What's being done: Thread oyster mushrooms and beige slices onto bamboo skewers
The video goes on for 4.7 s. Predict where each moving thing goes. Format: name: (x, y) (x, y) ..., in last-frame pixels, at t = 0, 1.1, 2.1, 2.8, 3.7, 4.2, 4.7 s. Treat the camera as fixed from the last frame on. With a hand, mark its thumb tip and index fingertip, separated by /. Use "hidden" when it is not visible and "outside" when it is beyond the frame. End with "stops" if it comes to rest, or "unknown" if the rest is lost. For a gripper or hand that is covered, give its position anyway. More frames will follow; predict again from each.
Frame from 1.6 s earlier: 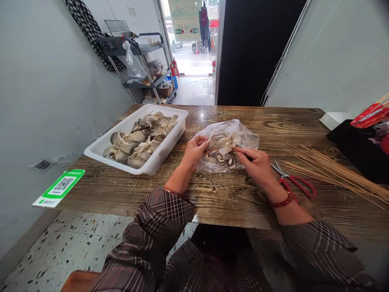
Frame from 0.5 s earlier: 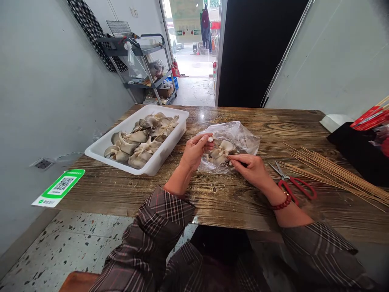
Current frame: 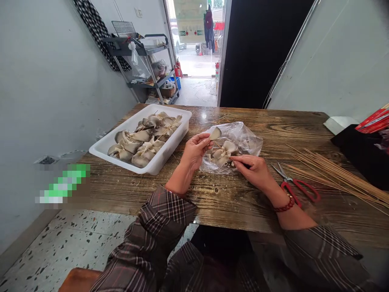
oyster mushroom piece: (215, 134) (217, 136) (218, 134) (220, 136) (223, 138) (224, 138) (227, 138)
left hand: (213, 140)/(210, 136) (212, 140)/(210, 139) (214, 142)/(212, 141) (216, 144)/(214, 144) (220, 143)/(218, 146) (222, 143)/(219, 146) (223, 143)/(222, 147)

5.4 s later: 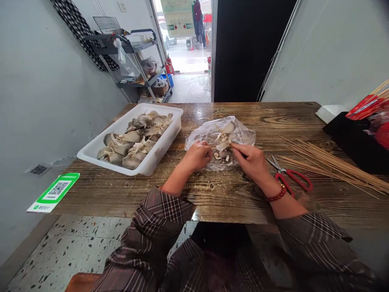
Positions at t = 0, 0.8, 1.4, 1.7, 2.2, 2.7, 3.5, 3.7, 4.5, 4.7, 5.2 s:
bamboo skewer with oyster mushrooms: (225, 140) (221, 143) (219, 146) (217, 148) (217, 148) (217, 148) (216, 147) (218, 146) (236, 127) (235, 127) (223, 141)
oyster mushroom piece: (229, 128) (224, 131) (220, 135) (217, 138) (217, 138) (216, 138) (216, 136) (218, 135) (243, 117) (243, 116) (225, 129)
oyster mushroom piece: hidden (196, 135) (192, 137) (194, 139) (198, 140) (202, 143) (205, 147) (207, 146) (228, 124) (227, 124) (212, 141)
oyster mushroom piece: hidden hidden hidden hidden hidden hidden hidden hidden hidden (226, 146) (203, 138)
left hand: (209, 158)/(211, 158) (202, 136)/(197, 136) (196, 136)/(191, 133) (197, 135)/(193, 136) (200, 136)/(197, 137) (206, 139)/(201, 141) (210, 138)/(207, 142) (213, 138)/(209, 144) (222, 149)/(228, 146) (223, 149)/(229, 147) (203, 135)/(199, 135)
right hand: (233, 150)/(227, 146) (231, 154)/(224, 150) (229, 157)/(221, 153) (227, 159)/(220, 155) (227, 159)/(220, 155) (226, 158)/(219, 154) (224, 158)/(218, 155) (226, 156)/(219, 153) (245, 141)/(239, 136) (245, 141)/(238, 136) (234, 151)/(227, 148)

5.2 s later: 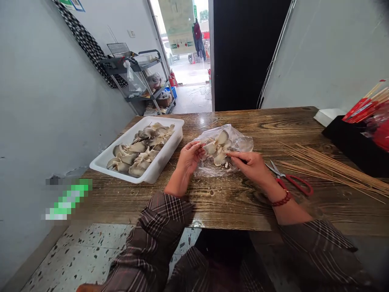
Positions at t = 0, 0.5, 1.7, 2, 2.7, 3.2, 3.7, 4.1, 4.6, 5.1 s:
bamboo skewer with oyster mushrooms: (221, 148) (218, 154) (219, 152) (218, 152) (235, 134) (231, 135) (219, 150) (215, 155) stops
oyster mushroom piece: (222, 137) (219, 144) (220, 141) (219, 142) (242, 126) (238, 127) (223, 140) hidden hidden hidden
oyster mushroom piece: (211, 148) (209, 155) (210, 151) (209, 153) (226, 132) (224, 134) (212, 150) hidden hidden hidden
oyster mushroom piece: (202, 146) (203, 145) (210, 142) (210, 142) (234, 123) (230, 124) (215, 139) hidden hidden hidden
oyster mushroom piece: hidden hidden hidden hidden (224, 154) (213, 147) (198, 144) (196, 142) (198, 144) (200, 145)
left hand: (202, 143)/(199, 143) (202, 143)/(199, 144) (209, 145)/(208, 145) (210, 147)/(208, 148) (226, 161)/(229, 158) (213, 148)/(211, 145) (199, 143)/(194, 137) (198, 143)/(193, 138) (202, 145)/(197, 141) (202, 145)/(197, 143)
right hand: (232, 158)/(225, 155) (229, 162)/(223, 160) (228, 160)/(222, 158) (228, 162)/(222, 160) (243, 147)/(238, 144) (241, 149)/(236, 145) (232, 160)/(227, 157) (229, 164)/(223, 162) stops

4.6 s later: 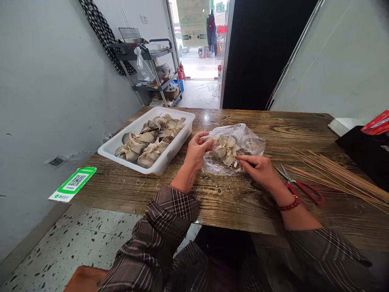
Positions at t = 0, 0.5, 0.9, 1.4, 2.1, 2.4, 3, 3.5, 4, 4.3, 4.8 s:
bamboo skewer with oyster mushrooms: (227, 151) (227, 151) (227, 151) (227, 151) (225, 151) (225, 150) (225, 149) (225, 150) (226, 149) (226, 149) (230, 140)
oyster mushroom piece: (210, 140) (212, 141) (215, 141) (219, 141) (220, 139) (219, 138) (218, 138) (219, 139) (220, 139) (220, 139) (222, 131)
left hand: (215, 141)/(209, 136) (215, 141)/(209, 138) (216, 143)/(211, 140) (219, 145)/(217, 144) (218, 138)/(217, 139) (220, 142)/(214, 140) (217, 140)/(215, 142) (221, 142)/(215, 143) (223, 144)/(216, 147) (224, 143)/(216, 146) (228, 139)/(228, 137)

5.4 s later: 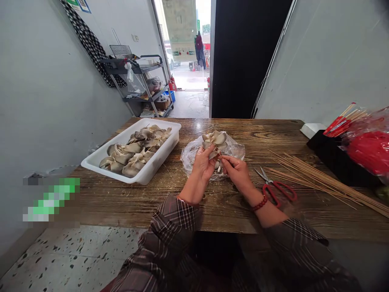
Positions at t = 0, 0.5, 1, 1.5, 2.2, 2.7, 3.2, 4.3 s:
bamboo skewer with oyster mushrooms: (215, 144) (216, 147) (213, 151) (213, 152) (213, 154) (212, 156) (214, 156) (228, 143)
left hand: (217, 144)/(212, 143) (221, 148)/(215, 145) (209, 142)/(204, 142) (212, 144)/(205, 144) (204, 141)/(203, 142) (208, 145)/(204, 150) (212, 148)/(207, 154) (197, 162)/(198, 164)
right hand: (222, 159)/(217, 158) (222, 160)/(218, 160) (219, 162)/(216, 163) (220, 163)/(216, 164) (219, 164)/(217, 166) (219, 165)/(216, 167) (221, 165)/(219, 166) (235, 155)/(232, 155)

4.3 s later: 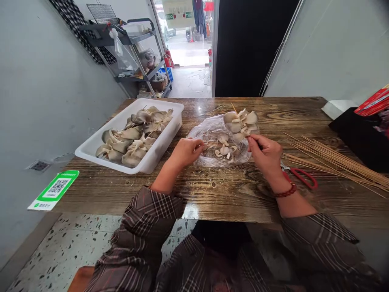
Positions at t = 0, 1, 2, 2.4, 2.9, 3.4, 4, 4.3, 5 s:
bamboo skewer with oyster mushrooms: (241, 125) (237, 126) (239, 126) (237, 125) (231, 131) (221, 144) stops
oyster mushroom piece: hidden hidden hidden (219, 141) (208, 130) (205, 127) (205, 125) (207, 125) (212, 127)
left hand: (204, 148)/(205, 151) (199, 135)/(197, 136) (211, 144)/(215, 141) (216, 143)/(220, 146) (205, 134)/(200, 131) (200, 130)/(196, 131) (204, 131)/(199, 133) (205, 134)/(203, 134) (209, 132)/(208, 133)
right hand: (250, 139)/(244, 139) (246, 141)/(240, 141) (248, 140)/(242, 139) (247, 139)/(241, 138) (242, 144)/(236, 143) (233, 154)/(229, 153) stops

